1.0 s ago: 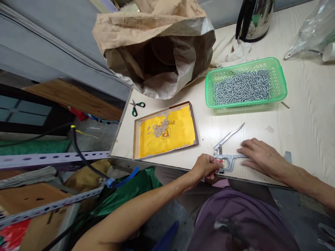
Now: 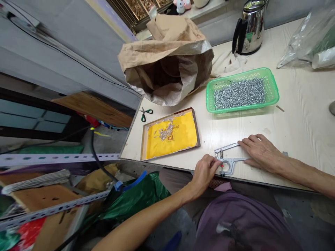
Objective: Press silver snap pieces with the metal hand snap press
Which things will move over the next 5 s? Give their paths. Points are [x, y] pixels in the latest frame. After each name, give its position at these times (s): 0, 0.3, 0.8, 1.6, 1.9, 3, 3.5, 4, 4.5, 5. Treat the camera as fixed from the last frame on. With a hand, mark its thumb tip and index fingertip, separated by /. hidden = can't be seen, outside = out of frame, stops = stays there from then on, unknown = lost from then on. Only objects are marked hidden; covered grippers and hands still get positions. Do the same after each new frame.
metal hand snap press: [230, 160] [236, 154] [234, 158] [228, 151] [225, 154] stops
small silver snap piece: hidden hidden hidden hidden hidden hidden hidden hidden [215, 155] [219, 162]
left hand: [222, 162]/[220, 165] [242, 161]/[240, 144] [242, 160]/[240, 158] [252, 173]/[249, 157] [255, 180]/[252, 160] [188, 119]/[193, 117] [181, 130]/[186, 129] [179, 132]/[181, 135] [215, 155]/[215, 157] [219, 161]/[219, 163]
right hand: [244, 156]/[240, 146] [244, 159]/[240, 144] [246, 157]/[246, 161] [244, 132]/[246, 134] [229, 140]/[228, 141] [253, 138]/[241, 134] unknown

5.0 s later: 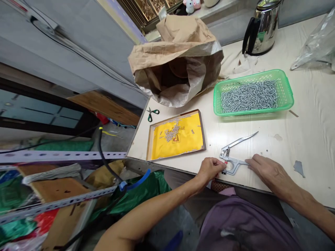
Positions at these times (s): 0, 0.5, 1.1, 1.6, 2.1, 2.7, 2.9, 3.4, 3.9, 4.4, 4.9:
metal hand snap press: [234, 161] [234, 161] [234, 160] [242, 157] [243, 158] [233, 158] [233, 156] [231, 163] stops
small silver snap piece: hidden hidden hidden hidden hidden hidden hidden hidden [191, 132] [184, 137] [206, 156]
left hand: [225, 165]/[225, 168] [225, 167]/[225, 169] [224, 166]/[223, 170] [248, 165]/[247, 146] [246, 159]/[244, 154] [270, 186]/[264, 163] [271, 187]/[265, 164] [217, 148]/[217, 152] [191, 133]/[192, 133] [187, 133]/[185, 137] [207, 157]/[208, 156]
right hand: [258, 165]/[246, 165] [247, 164]/[245, 140] [249, 162]/[247, 148] [250, 162]/[247, 151] [253, 154]/[253, 158] [244, 134]/[245, 134] [225, 162]/[225, 162] [226, 109]/[224, 109] [201, 125]/[201, 129] [182, 132]/[184, 136] [215, 141]/[211, 140]

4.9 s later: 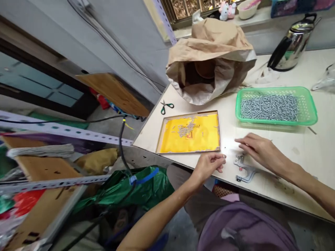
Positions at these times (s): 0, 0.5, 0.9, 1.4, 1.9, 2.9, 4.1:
metal hand snap press: [250, 169] [250, 168] [251, 169] [250, 170] [250, 171] [260, 162] [254, 164]
small silver snap piece: [225, 158] [239, 173] [238, 174] [239, 178] [239, 179] hidden hidden
left hand: [228, 158]/[225, 158] [240, 173]/[237, 175] [239, 173]/[236, 177] [240, 177]/[236, 180] [243, 178]/[238, 181] [263, 166]/[258, 164] [212, 134]/[215, 132]
right hand: [241, 143]/[233, 142] [273, 177]/[264, 170] [283, 178]/[268, 176] [262, 175]/[258, 150] [259, 172]/[255, 150] [264, 162]/[266, 167] [243, 159]/[235, 162]

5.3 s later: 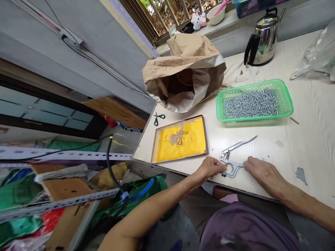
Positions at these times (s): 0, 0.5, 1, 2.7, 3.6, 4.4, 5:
metal hand snap press: [234, 164] [235, 164] [235, 164] [241, 159] [234, 162] stops
left hand: [231, 170]/[223, 171] [227, 170]/[223, 171] [226, 171]/[222, 172] [244, 162]/[241, 159] [223, 168]/[224, 167] [231, 126]/[225, 114] [190, 131]/[189, 133]
right hand: [253, 166]/[248, 173] [254, 167]/[248, 173] [253, 165]/[248, 171] [242, 163]/[235, 156] [251, 164]/[242, 166] [257, 97]/[259, 92] [234, 102]/[229, 100]

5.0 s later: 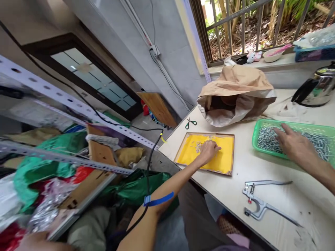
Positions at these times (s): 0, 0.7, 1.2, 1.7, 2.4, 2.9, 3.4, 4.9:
metal hand snap press: [262, 203] [264, 206] [258, 200] [253, 195] [261, 203] [260, 205] [259, 206] [266, 212]
small silver snap piece: hidden [249, 195] hidden hidden [248, 205] [249, 210] [249, 212] hidden
left hand: [219, 148]/[216, 149] [246, 194]/[245, 195] unknown
right hand: [276, 137]/[270, 133] [293, 219]/[284, 223] unknown

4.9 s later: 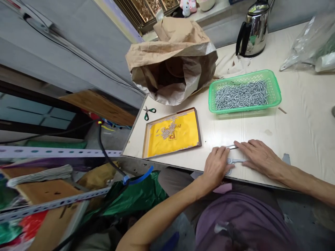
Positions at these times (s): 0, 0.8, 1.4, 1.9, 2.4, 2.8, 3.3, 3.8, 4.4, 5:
metal hand snap press: [231, 158] [239, 152] [232, 151] [230, 153] [234, 151] [244, 147] [245, 149] [244, 147] [234, 150] [229, 153]
small silver snap piece: hidden hidden hidden hidden hidden [192, 141] [200, 151] [228, 146] [225, 155] [221, 160]
left hand: [232, 163]/[230, 151] [241, 153]/[240, 151] [251, 165]/[248, 155] [171, 129]/[173, 131] [171, 129]/[173, 131] [192, 140]/[191, 142] [203, 150]/[201, 150] [230, 148]/[229, 148] [225, 155]/[223, 157] [224, 160]/[219, 162]
right hand: [242, 156]/[234, 142] [245, 150]/[246, 152] [241, 131]/[240, 132] [242, 154]/[238, 154] [252, 156]/[247, 154] [259, 151]/[256, 150] [220, 152]/[218, 157] [254, 147]/[254, 149] [256, 150]/[253, 159] [249, 149]/[244, 156]

